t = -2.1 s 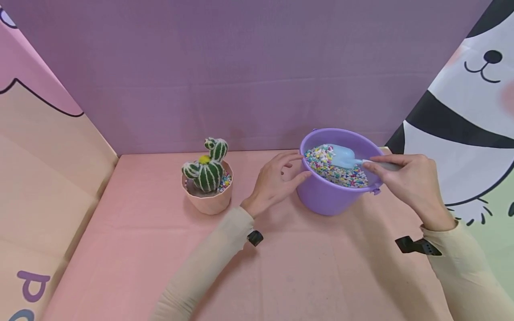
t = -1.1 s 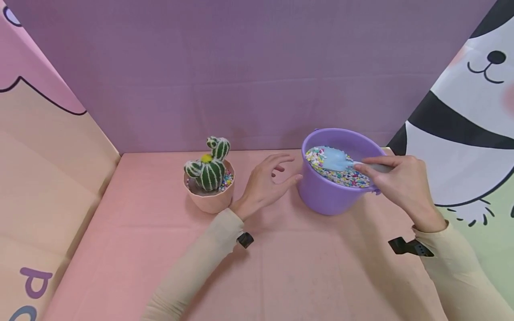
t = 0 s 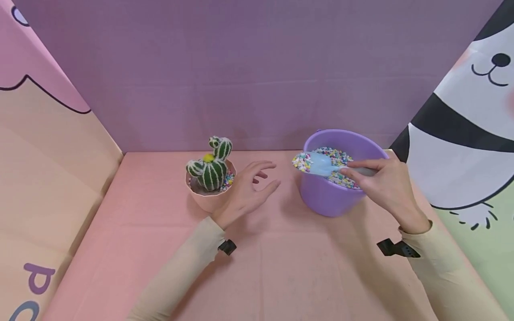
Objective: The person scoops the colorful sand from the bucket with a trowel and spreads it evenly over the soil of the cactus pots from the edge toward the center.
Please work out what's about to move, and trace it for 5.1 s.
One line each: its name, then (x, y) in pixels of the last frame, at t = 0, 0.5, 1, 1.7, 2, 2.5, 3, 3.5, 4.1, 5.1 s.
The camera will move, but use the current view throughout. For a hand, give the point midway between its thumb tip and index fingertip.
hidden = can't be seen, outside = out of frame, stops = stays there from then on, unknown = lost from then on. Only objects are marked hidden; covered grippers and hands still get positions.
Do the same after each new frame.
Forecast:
light blue trowel: (331, 167) (325, 170) (318, 169) (312, 174) (307, 175) (302, 175) (297, 175) (287, 176) (274, 178) (259, 175)
left hand: (287, 173) (280, 181) (277, 186) (269, 195) (262, 197) (252, 197) (229, 191) (204, 185) (199, 177) (205, 178)
right hand: (351, 169) (343, 171) (337, 171) (330, 175) (325, 175) (322, 174) (316, 175) (307, 176) (294, 177) (277, 173)

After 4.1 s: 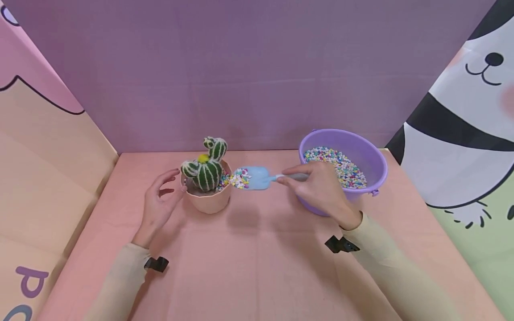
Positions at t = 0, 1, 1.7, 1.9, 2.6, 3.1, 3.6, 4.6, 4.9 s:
light blue trowel: (269, 178) (254, 175) (254, 174) stops
left hand: (195, 178) (201, 178) (204, 183) (206, 188) (205, 192) (205, 194) (205, 188) (203, 193) (202, 197)
right hand: (289, 177) (273, 173) (270, 171) stops

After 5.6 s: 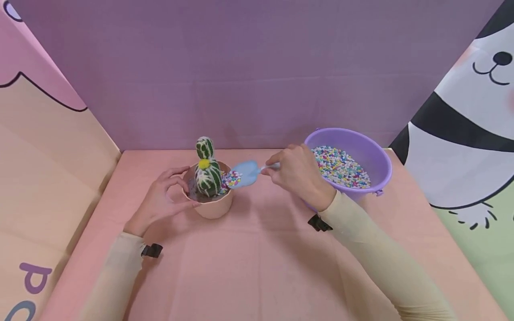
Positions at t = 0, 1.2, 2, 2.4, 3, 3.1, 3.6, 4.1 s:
light blue trowel: (257, 171) (258, 169) (260, 171) (261, 170) (267, 169) (269, 166) (282, 161) (293, 161)
left hand: (205, 198) (206, 201) (205, 200) (206, 201) (207, 196) (206, 190) (197, 173) (208, 171)
right hand: (274, 168) (274, 169) (275, 169) (276, 168) (286, 168) (289, 166) (302, 162) (313, 162)

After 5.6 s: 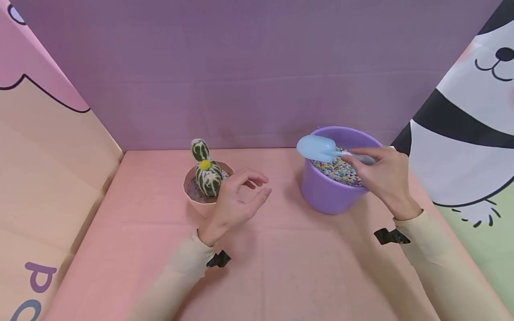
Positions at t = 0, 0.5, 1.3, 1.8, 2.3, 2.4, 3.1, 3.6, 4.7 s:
light blue trowel: (333, 152) (345, 151) (372, 157) (374, 158) (357, 167) (355, 167) (362, 161) (366, 161) (368, 158)
left hand: (278, 185) (300, 184) (324, 171) (324, 166) (325, 167) (324, 167) (325, 167) (325, 167) (320, 164)
right hand: (352, 154) (363, 153) (391, 157) (389, 157) (371, 165) (368, 165) (384, 162) (387, 161) (391, 159)

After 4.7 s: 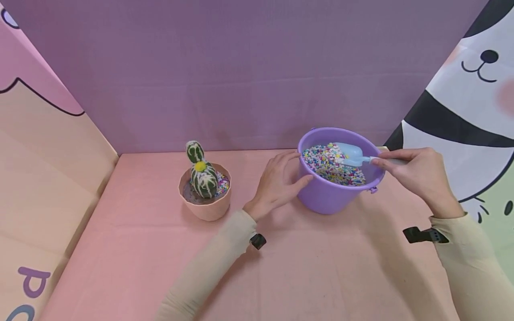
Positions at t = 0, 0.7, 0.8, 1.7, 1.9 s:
light blue trowel: (361, 158) (354, 159) (353, 160) (337, 161) (333, 162)
left hand: (314, 165) (304, 166) (302, 165) (276, 162) (267, 162)
right hand: (382, 159) (376, 160) (375, 161) (358, 162) (352, 164)

